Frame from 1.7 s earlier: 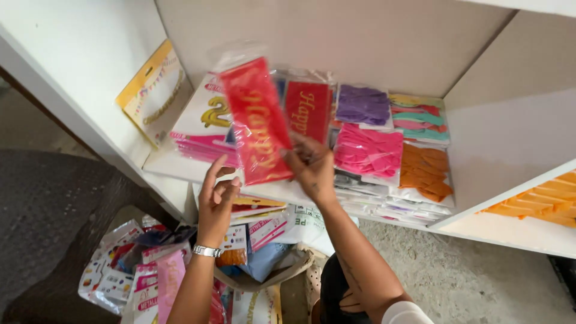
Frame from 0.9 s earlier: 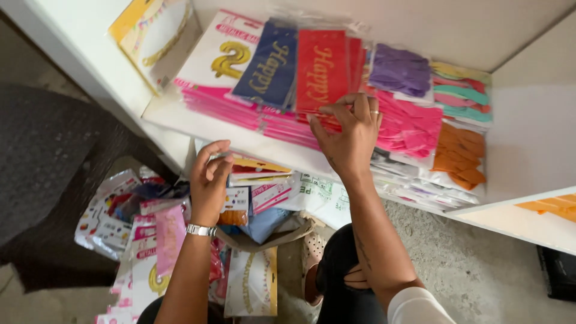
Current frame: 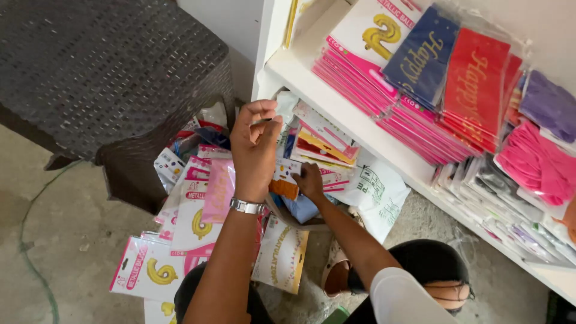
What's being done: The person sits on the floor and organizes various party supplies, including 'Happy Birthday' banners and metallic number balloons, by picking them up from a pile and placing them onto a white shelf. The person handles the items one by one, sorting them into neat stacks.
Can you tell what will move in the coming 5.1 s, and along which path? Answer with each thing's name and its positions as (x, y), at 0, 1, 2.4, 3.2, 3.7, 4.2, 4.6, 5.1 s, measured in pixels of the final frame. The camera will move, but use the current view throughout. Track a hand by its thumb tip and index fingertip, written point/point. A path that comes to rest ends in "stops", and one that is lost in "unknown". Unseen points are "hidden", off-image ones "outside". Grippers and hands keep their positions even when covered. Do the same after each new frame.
orange balloon pack with white backing: (286, 178) outside (562, 199) stops
gold Happy Birthday balloon pack: (322, 126) (322, 126) (322, 126) (322, 126) (322, 126) (291, 141) (293, 88) (274, 29)
left hand: (279, 120)/(273, 107) (458, 213)/(483, 192) (456, 201)/(503, 165) (282, 188)/(281, 186) (280, 178)/(280, 178) (324, 195)/(301, 138) (312, 149)/(310, 122) (269, 56)/(259, 51)
right hand: (292, 176)/(302, 173) outside (467, 218)/(478, 201) (311, 162)/(317, 140) (318, 149)/(317, 135) (327, 153)/(324, 145) (323, 157)/(327, 131) (291, 145)/(297, 122)

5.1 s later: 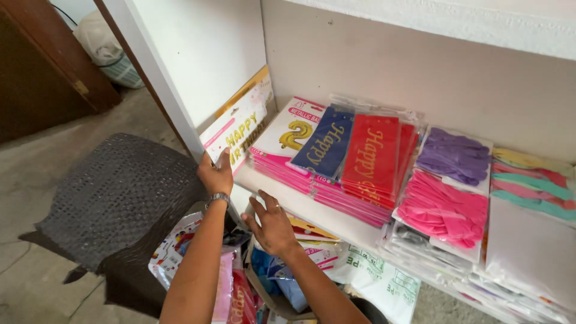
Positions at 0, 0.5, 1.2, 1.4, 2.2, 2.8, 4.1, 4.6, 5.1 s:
gold Happy Birthday balloon pack: (238, 133) (252, 118) (258, 105) (258, 105) (258, 105) (258, 105) hidden hidden hidden
multicolor Happy Birthday balloon pack: hidden hidden (306, 203) (306, 203) (292, 219) (220, 218) (247, 107) (249, 109) (252, 112)
left hand: (227, 152)/(221, 150) (237, 155)/(226, 146) (255, 208)/(243, 198) (241, 203)/(231, 193) (230, 191)/(221, 182) (183, 216)/(187, 214) (259, 180)/(242, 154) (247, 180)/(235, 160) (226, 186)/(216, 174)
right hand: (245, 216)/(252, 198) (252, 232)/(250, 206) (280, 261)/(272, 247) (308, 240)/(306, 229) (314, 237)/(310, 232) (264, 239)/(251, 232) (237, 140)/(254, 109) (233, 140)/(247, 107) (248, 163)/(240, 147)

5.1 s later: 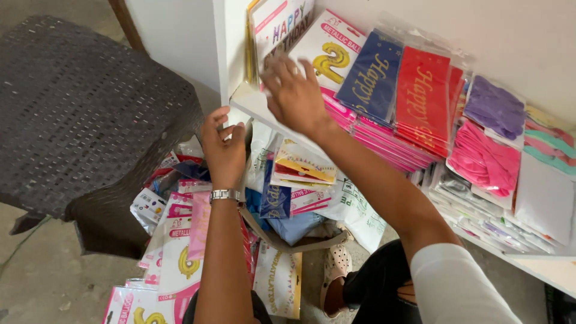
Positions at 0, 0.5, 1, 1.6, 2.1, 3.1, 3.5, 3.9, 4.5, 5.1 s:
bunch of Congratulations and Happy Birthday packs: (304, 163) (304, 163) (304, 163) (294, 153) (305, 138) (337, 134) (339, 191) (296, 103) (293, 49) (294, 17)
left hand: (242, 127)/(228, 110) (246, 126)/(232, 109) (262, 131)/(255, 119) (255, 130)/(246, 118) (240, 140)/(247, 143) (262, 154)/(256, 137) (270, 184)/(264, 161) (221, 136)/(195, 111) (271, 107)/(249, 88) (290, 133)/(258, 97)
right hand: (272, 99)/(264, 76) (274, 133)/(268, 116) (312, 184)/(311, 151) (307, 178)/(307, 176) (326, 149)/(323, 138) (280, 203)/(278, 172) (319, 157)/(318, 84) (311, 69)/(313, 63) (300, 41)/outside (256, 63)/(279, 2)

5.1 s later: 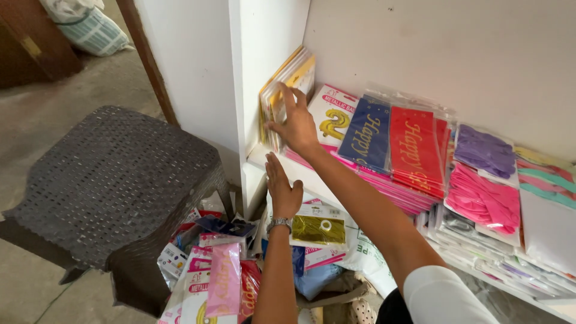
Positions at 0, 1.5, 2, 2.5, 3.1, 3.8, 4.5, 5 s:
bunch of Congratulations and Happy Birthday packs: (292, 95) (325, 92) (325, 92) (325, 92) (325, 92) hidden hidden hidden
second gold Happy Birthday balloon pack: (318, 229) (296, 220) (346, 163) (353, 160) (341, 110) (393, 97) stops
number 7 metallic balloon packs: (324, 256) (324, 256) (324, 256) (324, 256) (324, 256) (324, 256) (312, 246) (272, 196)
blue Happy sash packet: (298, 259) (298, 259) (298, 259) (298, 259) (298, 259) (309, 246) (333, 268) (333, 268)
left hand: (299, 183)/(270, 154) (231, 214)/(194, 177) (285, 205)/(276, 199) (300, 182)/(290, 171) (310, 195)/(286, 165) (296, 244)/(297, 229) (318, 252)/(322, 218) (270, 220)/(261, 203)
right hand: (266, 127)/(283, 82) (310, 222)/(307, 218) (338, 183)/(367, 144) (321, 134)/(317, 118) (286, 151)/(296, 105) (318, 234)/(325, 217) (331, 247)/(326, 240) (368, 229)/(378, 193)

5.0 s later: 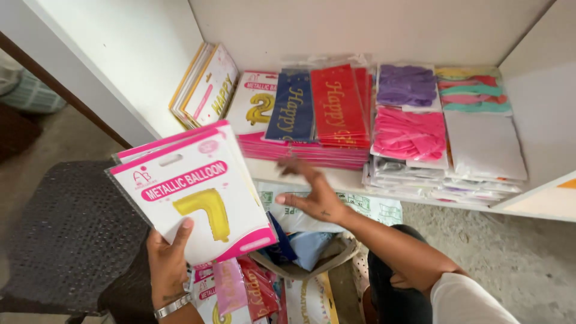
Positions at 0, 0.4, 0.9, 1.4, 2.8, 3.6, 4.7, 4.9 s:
number 7 metallic balloon packs: (196, 196) (220, 181) (234, 160) (182, 144) (245, 119) (250, 107) (252, 113) (252, 113)
blue Happy sash packet: (281, 241) (281, 241) (281, 241) (281, 241) (281, 241) (281, 241) (272, 229) (270, 233)
stack of navy Happy sash packets: (292, 106) (292, 106) (292, 106) (285, 110) (301, 89) (294, 101) (294, 110) (294, 110)
left hand: (193, 219)/(187, 206) (187, 205)/(194, 203) (208, 214)/(192, 191) (182, 200)/(143, 194) (237, 150)/(233, 144) (240, 133)/(219, 131) (215, 241)/(201, 233) (204, 238)/(190, 232)
right hand: (277, 200)/(279, 163) (272, 185)/(265, 196) (266, 178)/(260, 171) (271, 149)/(265, 131) (313, 113)/(316, 83) (282, 140)/(276, 121) (270, 225)/(273, 207) (272, 236)/(283, 215)

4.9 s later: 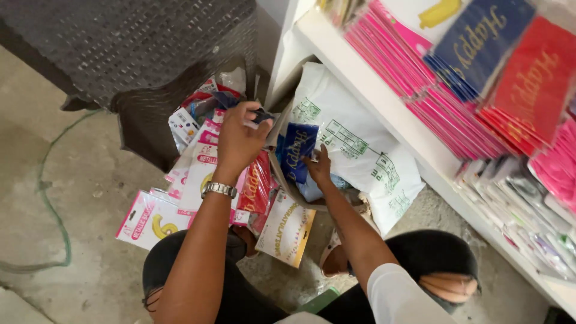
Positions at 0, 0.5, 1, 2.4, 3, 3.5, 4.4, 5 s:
blue Happy sash packet: (299, 151) (275, 176) (261, 194) (294, 153) (406, 98) (470, 35) (479, 43) (479, 43)
second red Happy sash packet: (256, 183) (256, 183) (256, 183) (262, 142) (366, 47) (407, 69) (439, 84) (439, 84)
pink Happy sash packet: hidden hidden hidden hidden hidden hidden (227, 170) (214, 166)
left hand: (269, 123)/(257, 106) (237, 101)/(227, 89) (236, 99)/(225, 85) (274, 117)/(241, 83) (401, 88)/(384, 48) (451, 31)/(460, 3) (230, 148)/(221, 140) (215, 187)/(209, 183)
right hand: (302, 156)/(322, 144) (283, 169)/(282, 172) (267, 186)/(267, 182) (308, 140)/(302, 129) (414, 139)/(459, 91) (498, 130)/(538, 103) (302, 176)/(299, 165) (262, 150)/(256, 135)

